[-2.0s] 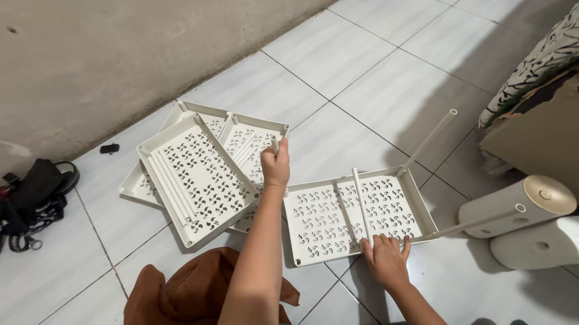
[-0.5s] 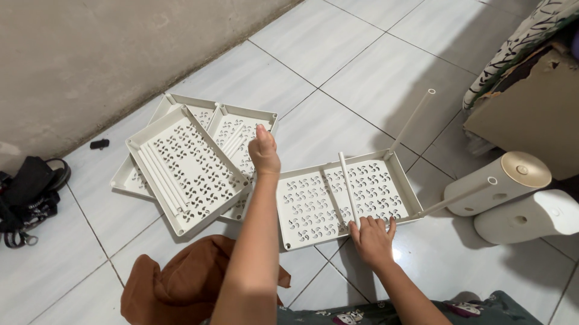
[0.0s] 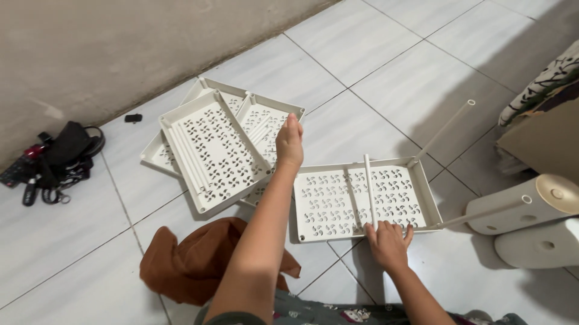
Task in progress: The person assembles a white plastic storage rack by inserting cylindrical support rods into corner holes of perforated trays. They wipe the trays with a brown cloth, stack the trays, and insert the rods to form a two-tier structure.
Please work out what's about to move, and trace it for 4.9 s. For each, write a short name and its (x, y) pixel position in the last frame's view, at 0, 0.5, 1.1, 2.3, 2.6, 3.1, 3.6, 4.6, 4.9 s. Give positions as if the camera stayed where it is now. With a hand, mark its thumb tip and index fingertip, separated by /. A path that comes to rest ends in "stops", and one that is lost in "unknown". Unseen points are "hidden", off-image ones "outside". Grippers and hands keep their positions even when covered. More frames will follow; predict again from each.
white perforated tray: (362, 200) (370, 205) (366, 203) (368, 206) (369, 206) stops
white plastic support rod: (292, 134) (308, 174) stops
white plastic support rod: (371, 192) (336, 214) (281, 218) (297, 214) (291, 208) (302, 211) stops
left hand: (290, 116)/(298, 136) (325, 179)/(329, 189) (242, 183)/(263, 204) (297, 196)/(299, 219) (284, 193)/(297, 212) (303, 193)/(306, 215) (295, 195)/(308, 210) (300, 198)/(309, 210) (304, 189)/(306, 210)
right hand: (368, 226)/(376, 233) (349, 242)/(350, 235) (368, 242)/(372, 228) (368, 236)/(371, 232) stops

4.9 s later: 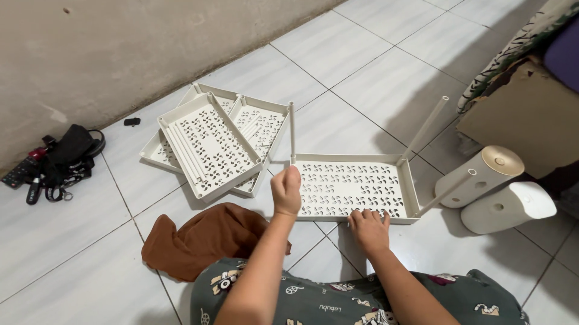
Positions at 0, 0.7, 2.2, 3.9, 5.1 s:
white perforated tray: (351, 189) (352, 176) (444, 46) (400, 151) (401, 126)
white plastic support rod: (292, 131) (297, 99) hidden hidden hidden
white plastic support rod: (289, 184) (299, 115) hidden hidden hidden
brown cloth: (206, 240) (209, 243) (353, 221) (114, 217) (262, 196)
left hand: (289, 167)/(292, 187) (269, 201)/(258, 190) (382, 265)/(405, 244) (58, 116)/(67, 120) (362, 176)/(361, 157)
right hand: (349, 218)/(354, 216) (349, 191)/(357, 196) (516, 42)/(496, 39) (465, 163)/(440, 150) (449, 152)/(423, 136)

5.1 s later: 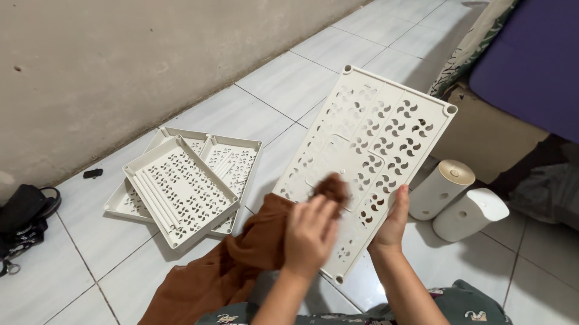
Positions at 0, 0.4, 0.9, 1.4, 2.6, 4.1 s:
white perforated tray: (360, 167) (358, 167) (350, 170) (305, 189) (313, 201) (319, 216)
brown cloth: (237, 262) (231, 268) (233, 271) (235, 279) (219, 275) (206, 285)
left hand: (333, 220)/(329, 203) (312, 207)/(311, 191) (323, 211)/(314, 195) (331, 209)/(322, 190) (268, 184)/(266, 171) (281, 184)/(282, 164)
right hand: (405, 188)/(380, 174) (404, 188)/(380, 172) (395, 186)/(374, 176) (367, 198)/(343, 198) (371, 192)/(347, 202) (367, 215)/(349, 225)

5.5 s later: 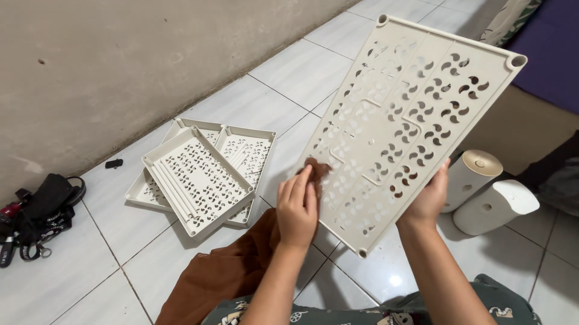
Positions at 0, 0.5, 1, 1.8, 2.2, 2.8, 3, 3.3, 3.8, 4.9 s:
white perforated tray: (394, 134) (347, 155) (330, 170) (323, 183) (351, 160) (353, 151) (354, 150) (355, 146) (362, 139) (391, 124)
white plastic support rod: hidden hidden (321, 74) (308, 90) hidden hidden hidden hidden hidden hidden
brown cloth: (233, 267) (233, 269) (227, 271) (223, 277) (234, 269) (234, 274) (237, 273) (231, 279) (229, 280) (236, 269)
left hand: (313, 185)/(311, 169) (303, 182)/(302, 170) (301, 179)/(298, 170) (301, 182)/(297, 172) (346, 203)/(345, 191) (324, 193)/(317, 179) (337, 199)/(335, 186) (311, 194)/(308, 182) (309, 195)/(309, 180) (344, 205)/(344, 192)
right hand: (447, 159)/(421, 140) (407, 174)/(375, 176) (385, 182)/(359, 188) (384, 188)/(359, 196) (410, 173)/(382, 172) (410, 168)/(379, 167) (409, 168)/(377, 168) (411, 166)/(380, 165) (416, 165)/(386, 157) (444, 153)/(421, 137)

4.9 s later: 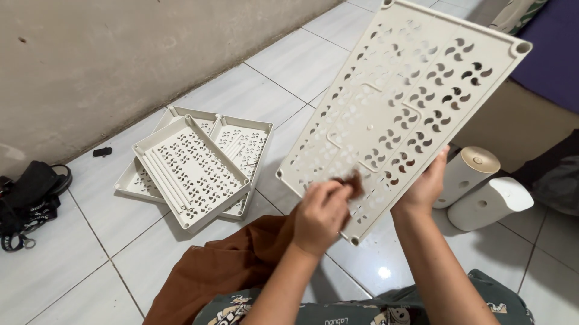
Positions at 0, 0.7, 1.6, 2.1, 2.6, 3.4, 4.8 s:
white perforated tray: (394, 117) (423, 105) (368, 131) (332, 190) (330, 192) (348, 209) (348, 209)
white plastic support rod: hidden hidden hidden (294, 99) (280, 122) (289, 134) (289, 134)
white plastic support rod: hidden hidden hidden (274, 150) (260, 183) hidden (272, 194)
brown cloth: (231, 262) (234, 261) (247, 239) (218, 235) (225, 237) (249, 243) (225, 291)
left hand: (343, 198)/(344, 185) (332, 190)/(327, 184) (232, 165)/(232, 167) (153, 184)/(154, 185) (166, 190)/(163, 186) (253, 187)/(250, 177) (296, 259)/(258, 196)
right hand: (447, 148)/(424, 132) (477, 145)/(454, 121) (406, 145)/(398, 143) (319, 224)/(330, 218) (321, 229)/(320, 223) (309, 221)/(310, 204) (275, 154)/(279, 163)

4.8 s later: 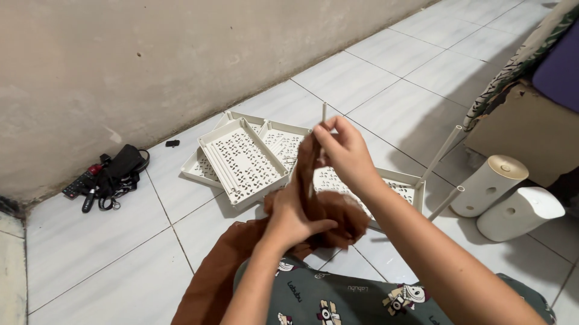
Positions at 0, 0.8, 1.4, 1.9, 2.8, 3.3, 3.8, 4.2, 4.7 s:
white perforated tray: (375, 191) (375, 191) (375, 191) (375, 191) (375, 191) (375, 191) (375, 191) (375, 191) (368, 180)
brown cloth: (271, 230) (148, 207) (213, 253) (219, 248) (225, 245) (228, 246) (231, 240) (232, 235) (251, 230)
left hand: (327, 220)/(300, 168) (56, 165)/(48, 133) (298, 175)/(318, 169) (315, 185)/(320, 186) (332, 214)/(337, 213) (324, 206)/(329, 199) (361, 217)/(365, 196) (337, 185)/(341, 178) (343, 197)/(343, 183)
right hand: (319, 125)/(321, 134) (310, 213)/(320, 202) (340, 181)/(333, 181) (340, 206)/(342, 199) (355, 201)/(349, 202) (345, 208)/(341, 202) (360, 206)/(359, 205) (373, 228)/(375, 221) (358, 230)/(367, 221)

